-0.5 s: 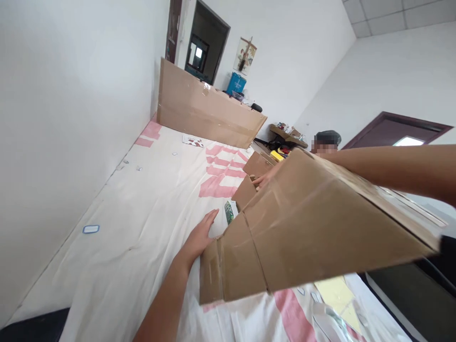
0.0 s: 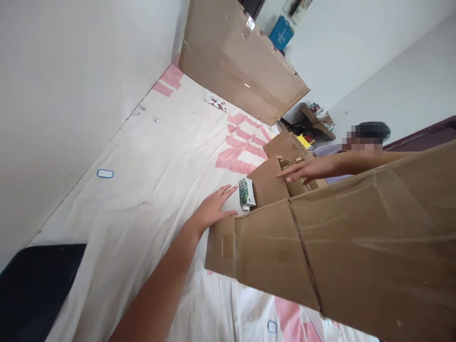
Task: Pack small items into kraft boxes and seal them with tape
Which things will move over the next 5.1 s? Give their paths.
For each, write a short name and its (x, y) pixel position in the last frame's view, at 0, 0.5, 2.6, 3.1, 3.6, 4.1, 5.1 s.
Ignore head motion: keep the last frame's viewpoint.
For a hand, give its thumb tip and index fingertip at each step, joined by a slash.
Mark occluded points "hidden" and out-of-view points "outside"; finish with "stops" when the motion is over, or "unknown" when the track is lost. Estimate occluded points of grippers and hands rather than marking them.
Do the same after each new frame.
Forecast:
kraft box: hidden (265, 174) outside outside outside outside outside
green and white drink carton: (247, 193) (239, 191) hidden hidden hidden outside outside

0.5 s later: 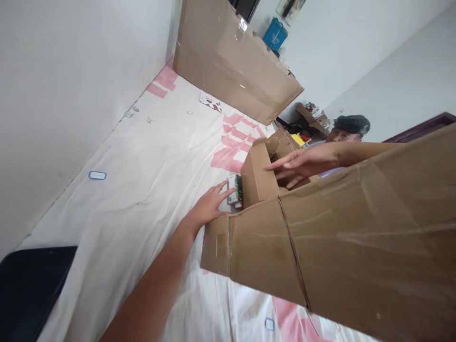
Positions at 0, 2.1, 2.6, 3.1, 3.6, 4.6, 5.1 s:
kraft box: (260, 173) outside outside outside outside outside outside
green and white drink carton: (235, 191) hidden hidden hidden outside outside outside
right hand: (284, 158)/(270, 170) outside outside outside outside outside outside

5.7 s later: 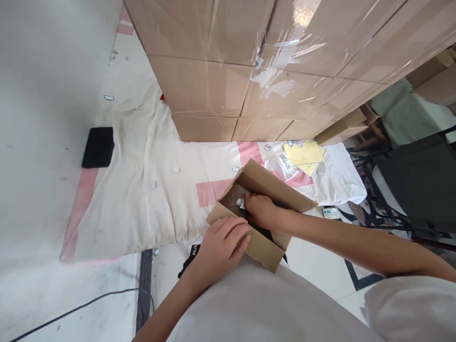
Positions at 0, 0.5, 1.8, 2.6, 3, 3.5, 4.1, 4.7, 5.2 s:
kraft box: (256, 214) (251, 209) (268, 191) (261, 193) (263, 194) (258, 194) (257, 193) stops
green and white drink carton: (243, 205) (236, 199) (278, 192) hidden hidden hidden hidden hidden hidden
left hand: (245, 235)/(250, 230) (243, 228)/(247, 225) (238, 197)/(221, 166) (237, 196)/(233, 185) (238, 197)/(235, 186) (238, 197)/(237, 190) (239, 195)/(236, 188) stops
right hand: (251, 212)/(247, 200) (236, 208)/(237, 198) (293, 204)/(317, 180) (295, 201)/(286, 193) (300, 201)/(290, 192) (301, 164)/(294, 170) (290, 165)/(290, 171) (298, 171)/(299, 176) (293, 170)/(297, 179)

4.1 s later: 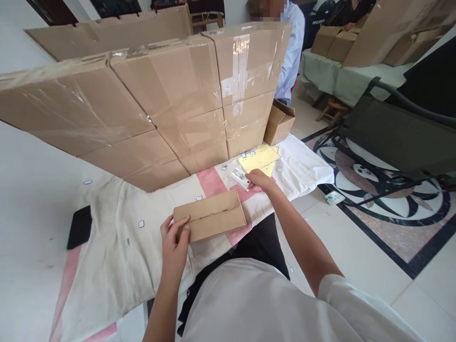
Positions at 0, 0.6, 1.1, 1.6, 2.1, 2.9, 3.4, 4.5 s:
right hand: (242, 175)/(246, 180) (248, 178)/(252, 182) (246, 179)/(253, 185) (247, 179)/(252, 184) (248, 178)/(251, 183) (248, 181)/(253, 188) stops

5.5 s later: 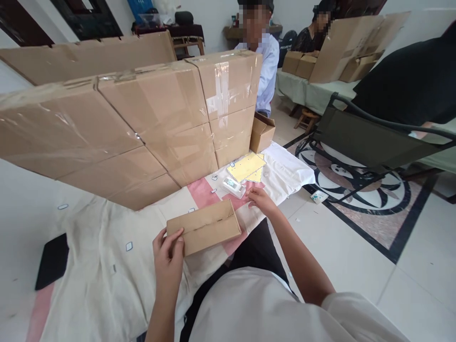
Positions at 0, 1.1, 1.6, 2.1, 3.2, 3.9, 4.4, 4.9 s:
left hand: (180, 238)/(181, 231) (199, 252)/(201, 253) (162, 244)/(166, 248) (174, 238)/(173, 240) (175, 227)/(173, 220) stops
right hand: (242, 193)/(247, 195) (205, 253)/(202, 252) (202, 234)/(196, 219) (203, 234)/(197, 218) (202, 234)/(197, 219) (206, 228)/(200, 220) (230, 164)/(232, 162) (229, 159)/(232, 165)

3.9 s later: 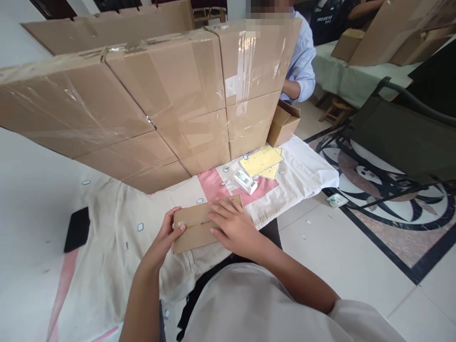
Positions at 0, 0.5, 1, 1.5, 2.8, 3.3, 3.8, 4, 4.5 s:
kraft box: (207, 224) (211, 224) (211, 224) (216, 228) stops
small blue-edged white label: (246, 157) (246, 156) (246, 154) (223, 205) (230, 218) (232, 208) (191, 219) (188, 220) (208, 239)
left hand: (184, 222)/(180, 209) (185, 221)/(181, 209) (184, 220)/(181, 207) (222, 207)/(221, 208) (221, 215)/(220, 222) (222, 208)/(220, 215) (187, 221)/(186, 227) (183, 221)/(183, 229) (203, 239)/(204, 243)
right hand: (213, 225)/(208, 215) (244, 157)/(246, 155) (244, 153)/(247, 159) (227, 199)/(228, 204) (238, 208)/(236, 217) (256, 189)/(253, 199) (250, 168)/(254, 166) (256, 165)/(257, 166) (226, 234)/(217, 223)

